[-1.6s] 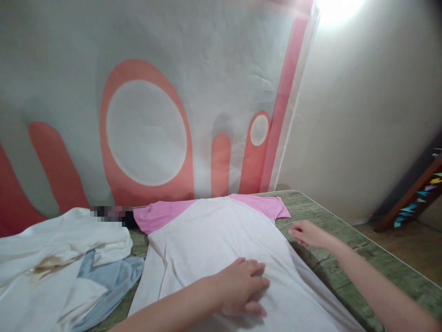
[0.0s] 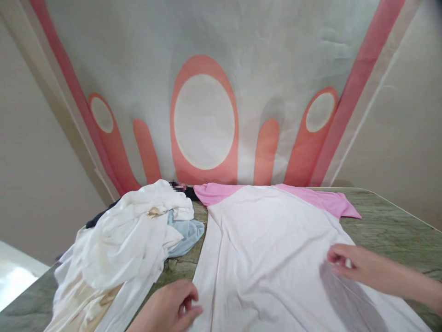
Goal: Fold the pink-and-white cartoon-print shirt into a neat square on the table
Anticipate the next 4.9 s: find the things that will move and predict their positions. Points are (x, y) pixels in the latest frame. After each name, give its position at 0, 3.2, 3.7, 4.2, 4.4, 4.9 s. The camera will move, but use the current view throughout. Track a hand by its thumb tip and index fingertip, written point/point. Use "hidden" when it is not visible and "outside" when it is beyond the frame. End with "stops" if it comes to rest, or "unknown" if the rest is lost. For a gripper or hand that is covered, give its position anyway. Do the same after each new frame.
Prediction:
white T-shirt with pink sleeves: (273, 243) hidden (273, 240) (263, 236) (260, 233) (265, 232)

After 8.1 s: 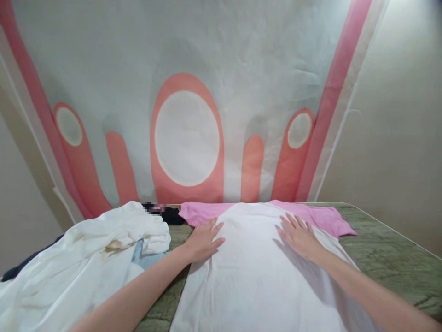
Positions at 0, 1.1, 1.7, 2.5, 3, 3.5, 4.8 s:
white T-shirt with pink sleeves: (259, 260) (277, 281) (274, 277) (272, 271) (270, 270) (267, 267) (267, 265)
left hand: (221, 238)/(222, 223) (228, 279)/(230, 254) (325, 265)/(325, 254) (310, 235)/(309, 223) (280, 228)/(268, 215) outside/(327, 293) outside
right hand: (284, 232)/(284, 219) outside outside outside outside (338, 234)/(344, 243) (337, 228)/(339, 233)

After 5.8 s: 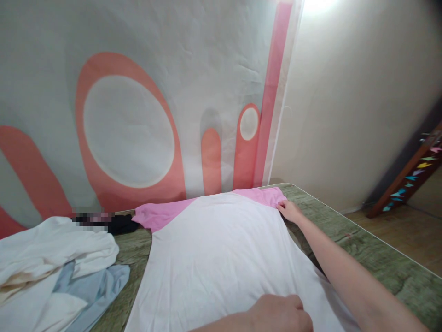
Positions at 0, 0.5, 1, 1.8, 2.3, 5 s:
left hand: outside (251, 277)/(252, 262) unknown
right hand: (278, 206)/(279, 208) (287, 219)/(288, 221) (305, 244)/(308, 248) (277, 208)/(281, 212) (257, 210)/(261, 202) unknown

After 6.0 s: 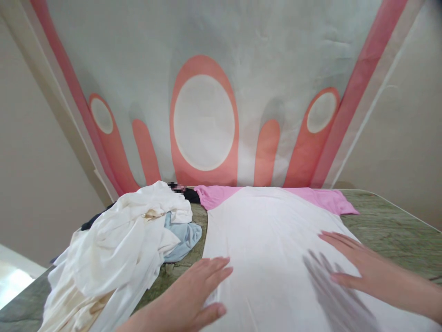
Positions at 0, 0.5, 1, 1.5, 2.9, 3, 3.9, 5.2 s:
white T-shirt with pink sleeves: (278, 245) (272, 240) (270, 237) (267, 232) (272, 233) (271, 234) (270, 233) (267, 235)

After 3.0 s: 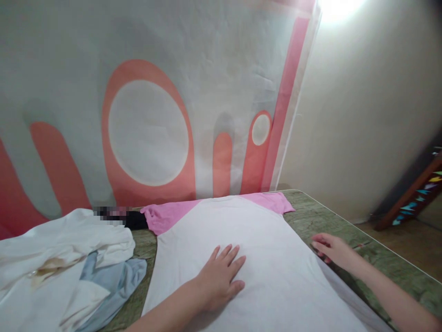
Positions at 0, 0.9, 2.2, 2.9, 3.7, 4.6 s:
left hand: (244, 284)/(246, 257) (246, 287)/(252, 271) (298, 257)/(293, 251) (311, 278)/(303, 275) (271, 258)/(268, 240) unknown
right hand: (315, 244)/(311, 242) (312, 251)/(313, 255) (285, 212)/(287, 217) (285, 211)/(287, 217) (299, 235)/(303, 240) (294, 235)/(295, 239)

